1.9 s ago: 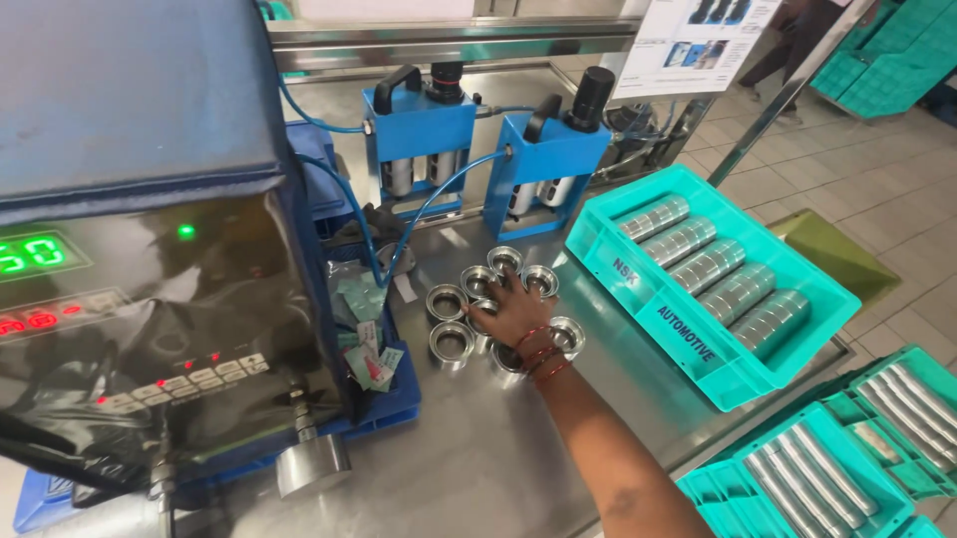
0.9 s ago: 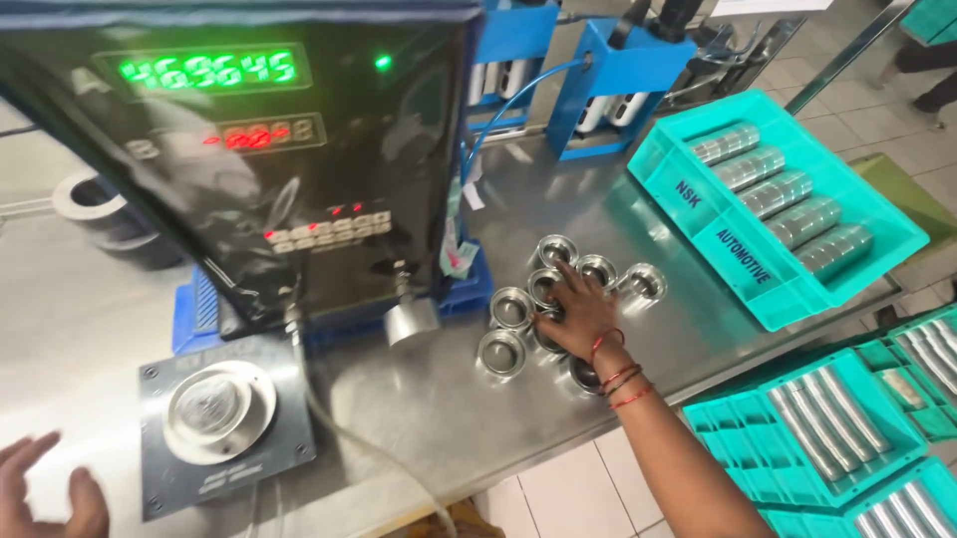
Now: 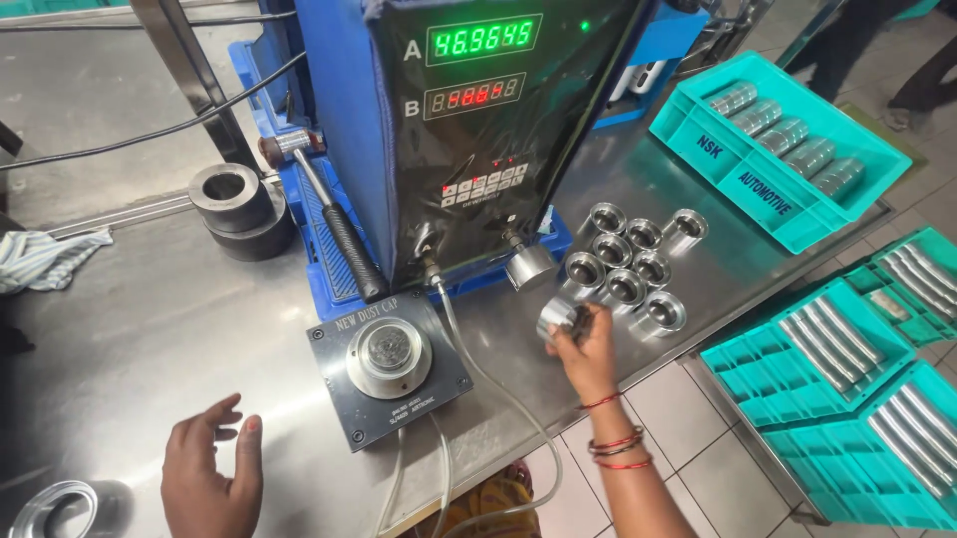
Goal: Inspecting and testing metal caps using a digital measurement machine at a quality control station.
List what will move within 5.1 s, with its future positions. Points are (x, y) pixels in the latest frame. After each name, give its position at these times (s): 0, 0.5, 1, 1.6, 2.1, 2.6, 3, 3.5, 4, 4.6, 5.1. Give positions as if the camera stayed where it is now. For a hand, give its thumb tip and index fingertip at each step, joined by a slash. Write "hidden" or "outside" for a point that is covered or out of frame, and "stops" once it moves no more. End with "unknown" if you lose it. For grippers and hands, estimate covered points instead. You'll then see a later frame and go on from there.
shiny metal cap: (389, 350) (389, 350) (389, 350) (389, 350) (388, 352) (376, 350) (342, 337) (203, 504) hidden hidden outside
shiny metal cap: (561, 321) (545, 279) (541, 275) (538, 283) (534, 282) (551, 312) (451, 342) (378, 352) (388, 349) stops
shiny metal cap: (662, 312) (662, 312) (662, 312) (662, 312) (662, 312) (662, 312) (662, 312) (662, 312) (656, 314) (543, 272) (526, 279)
left hand: (255, 418)/(237, 404) (211, 455)/(205, 449) (218, 448)/(213, 442) (346, 401)/(324, 373) (394, 377)/(347, 307) (412, 386)/(350, 296) (392, 366)/(323, 277) (256, 503)/(182, 465) (190, 475)/(170, 442) (211, 480)/(207, 451) (247, 447)/(235, 421)
right hand: (551, 331)/(570, 313) (530, 300)/(575, 273) (571, 276)/(547, 282) (527, 303)/(570, 262) (577, 283)/(555, 285) (552, 307)/(549, 295) (437, 384)/(436, 305) (359, 388)/(364, 315) (631, 332)/(670, 295) (521, 291)/(573, 267) (518, 295)/(566, 256)

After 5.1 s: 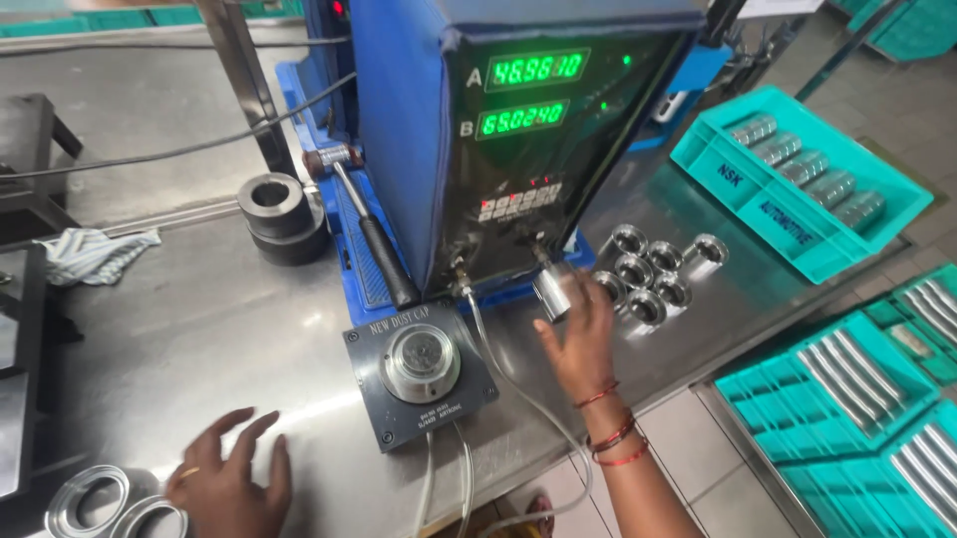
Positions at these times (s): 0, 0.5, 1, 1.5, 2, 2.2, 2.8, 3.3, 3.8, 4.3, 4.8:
shiny metal cap: (422, 357) (420, 346) (423, 356) (315, 339) (252, 463) (234, 463) (197, 470) (151, 478) stops
shiny metal cap: (558, 291) (561, 285) (584, 323) (427, 346) (418, 355) (418, 354) (421, 352) (421, 352) (421, 352) (431, 351) (418, 349)
shiny metal cap: (644, 308) (644, 308) (644, 308) (644, 308) (644, 308) (644, 308) (619, 359) (565, 290) stops
left hand: (279, 444)/(270, 418) (454, 378)/(397, 298) (438, 396)/(389, 305) (371, 368)/(299, 283) (286, 478)/(235, 422) (268, 474)/(220, 425) (217, 474)/(220, 432) (262, 451)/(277, 412) (266, 443)/(282, 402) (462, 378)/(409, 308) (406, 369)/(377, 299)
right hand: (549, 307)/(598, 270) (607, 288)/(582, 297) (579, 322)/(577, 312) (412, 389)/(414, 313) (401, 391)/(416, 317) (416, 388)/(438, 313) (593, 371)/(633, 328) (543, 310)/(593, 282) (593, 279)/(567, 292) (609, 287)/(581, 298) (563, 304)/(575, 288)

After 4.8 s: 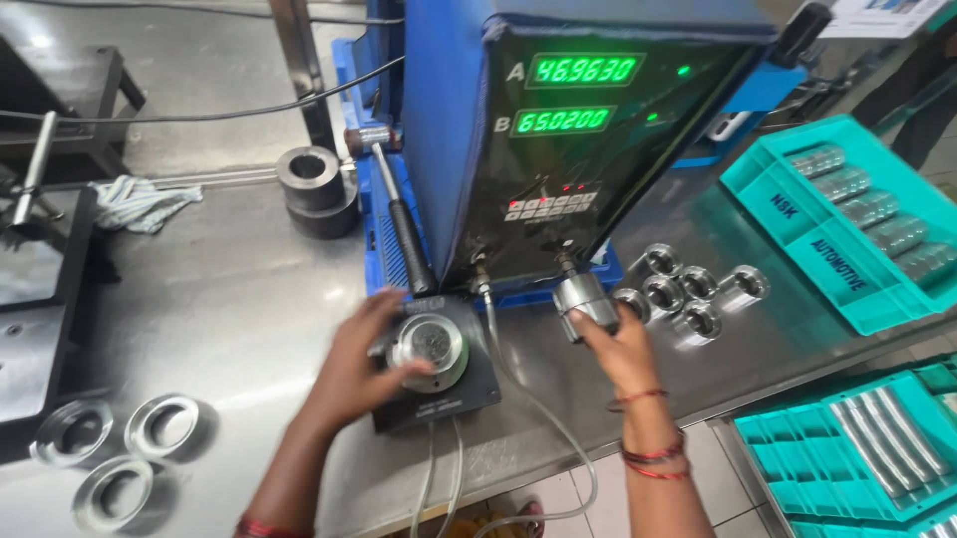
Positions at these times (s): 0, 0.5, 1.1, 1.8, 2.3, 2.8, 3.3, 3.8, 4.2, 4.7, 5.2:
shiny metal cap: (428, 345) (358, 314) (279, 438) (199, 457) stops
shiny metal cap: (586, 305) (454, 338) (428, 346) (428, 346) (428, 346) (428, 346) (430, 346) (322, 343) (298, 403) (216, 403) (212, 393)
shiny metal cap: (631, 305) (631, 305) (629, 304) (583, 322) (592, 303) (574, 299) (588, 340) (438, 337) (433, 341) (412, 353) (412, 353)
shiny metal cap: (662, 294) (662, 294) (662, 294) (662, 294) (662, 294) (662, 294) (662, 294) (662, 294) (662, 294) (662, 294) (615, 341)
left hand: (414, 363)/(394, 290) (416, 352)/(352, 235) (307, 460)/(291, 411) (296, 425)/(315, 394) (283, 432)/(300, 401) (364, 382)/(358, 336) (452, 381)/(432, 299) (363, 361)/(321, 297) (326, 419)/(297, 367) (247, 415)/(207, 378) (250, 390)/(207, 357)
right hand: (580, 319)/(595, 304) (436, 375)/(457, 297) (602, 338)/(620, 316) (559, 338)/(608, 315) (570, 316)/(619, 304) (606, 304)/(590, 307) (609, 326)/(590, 329) (410, 372)/(430, 302) (421, 374)/(448, 306) (648, 334)/(671, 305) (598, 350)/(626, 326)

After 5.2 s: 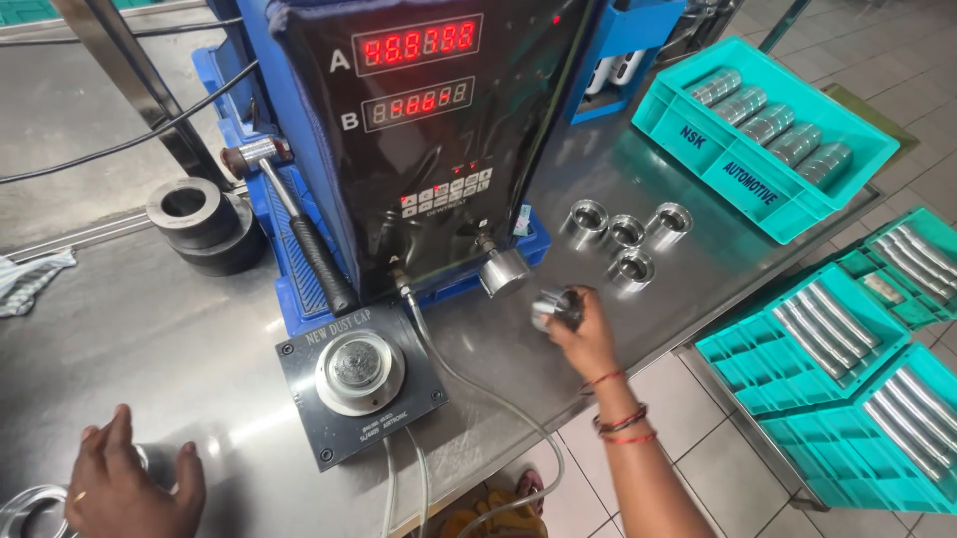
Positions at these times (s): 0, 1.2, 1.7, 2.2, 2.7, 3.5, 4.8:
shiny metal cap: (138, 466) (103, 480) stops
shiny metal cap: (359, 366) (366, 358) (365, 360) (322, 345) (241, 480) hidden (121, 537)
shiny metal cap: (556, 309) (514, 277) (516, 283) (428, 353) (352, 367) stops
shiny metal cap: (632, 269) (632, 269) (632, 269) (632, 269) (632, 269) (621, 268) (507, 278)
left hand: (184, 452)/(122, 430) (397, 398)/(327, 313) (389, 397)/(334, 301) (362, 387)/(306, 295) (268, 483)/(234, 438) (222, 478)/(209, 453) (249, 438)/(227, 410)
right hand: (542, 321)/(566, 291) (557, 274)/(528, 291) (524, 282)/(519, 284) (407, 398)/(406, 313) (352, 411)/(353, 327) (599, 289)/(639, 258) (532, 281)/(515, 287)

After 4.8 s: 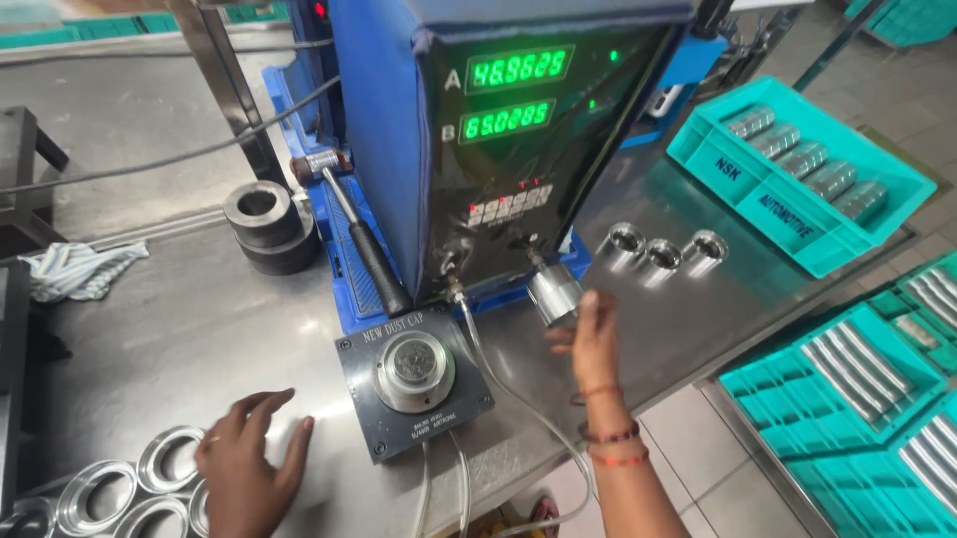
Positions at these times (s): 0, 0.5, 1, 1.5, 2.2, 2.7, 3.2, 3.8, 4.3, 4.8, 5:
shiny metal cap: (413, 363) (418, 362) (371, 325) (287, 438) (277, 433) stops
shiny metal cap: (558, 294) (565, 302) (445, 353) (417, 358) (417, 364) (417, 364) (417, 364) (428, 359) (389, 343) (319, 490) (304, 500)
shiny metal cap: (662, 256) (662, 256) (662, 256) (662, 256) (629, 323) (568, 296) (563, 298) (572, 297) (491, 354) (416, 356) (414, 364)
left hand: (309, 427)/(291, 399) (442, 398)/(399, 314) (403, 360)/(362, 291) (321, 449)/(284, 399) (298, 429)/(293, 396) (296, 427)/(292, 395) (329, 409)/(318, 381) (455, 394)/(415, 309) (425, 380)/(380, 295) (351, 522)/(326, 442) (325, 516)/(308, 474)
right hand: (583, 299)/(564, 305) (570, 308)/(570, 300) (428, 393)/(447, 303) (447, 382)/(461, 319) (611, 332)/(640, 307) (546, 315)/(597, 297) (587, 291)/(565, 301) (577, 297)/(572, 296) (480, 389)/(485, 310) (423, 393)/(436, 317) (618, 277)/(621, 269)

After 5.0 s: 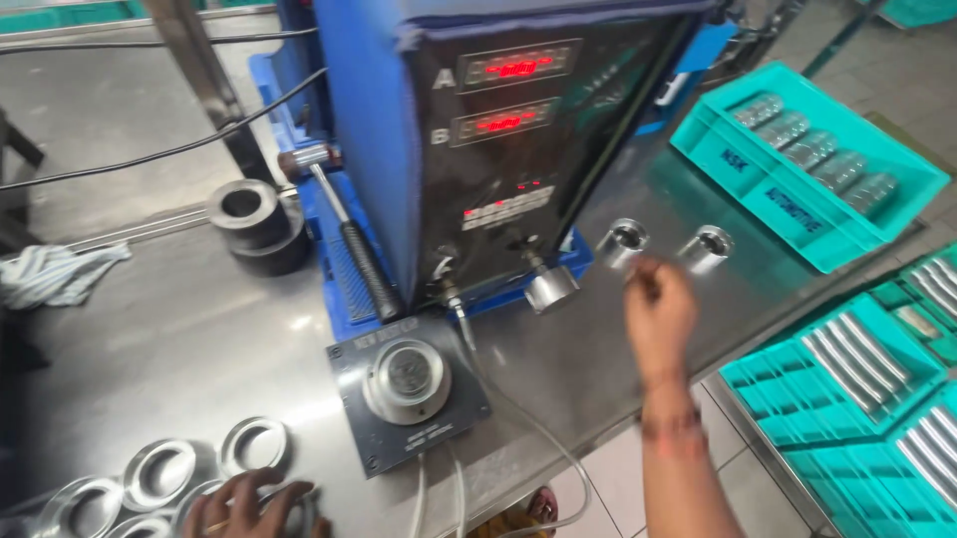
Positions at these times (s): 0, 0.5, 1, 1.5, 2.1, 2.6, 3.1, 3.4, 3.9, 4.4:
shiny metal cap: (295, 511) hidden hidden hidden (276, 532) stops
shiny metal cap: (405, 374) (405, 374) (405, 374) (405, 374) (411, 375) (399, 364) (205, 401) (167, 435) (191, 395) (191, 395)
shiny metal cap: (624, 239) (616, 318) (565, 308) (556, 291) (567, 307) (503, 365) (448, 343) (412, 372) stops
left hand: (316, 527)/(298, 484) (305, 515)/(301, 478) (305, 478)/(309, 450) (295, 476)/(302, 448) (434, 410)/(388, 332) (440, 396)/(390, 312) (266, 399)/(223, 356) (240, 416)/(209, 379) (239, 406)/(226, 384) (295, 394)/(286, 372)
right hand: (614, 277)/(617, 269) (597, 330)/(641, 300) (537, 330)/(591, 299) (583, 293)/(560, 301) (576, 312)/(568, 310) (496, 392)/(498, 322) (429, 373)/(431, 322) (415, 424)/(394, 368) (610, 317)/(623, 316) (674, 269)/(710, 247)

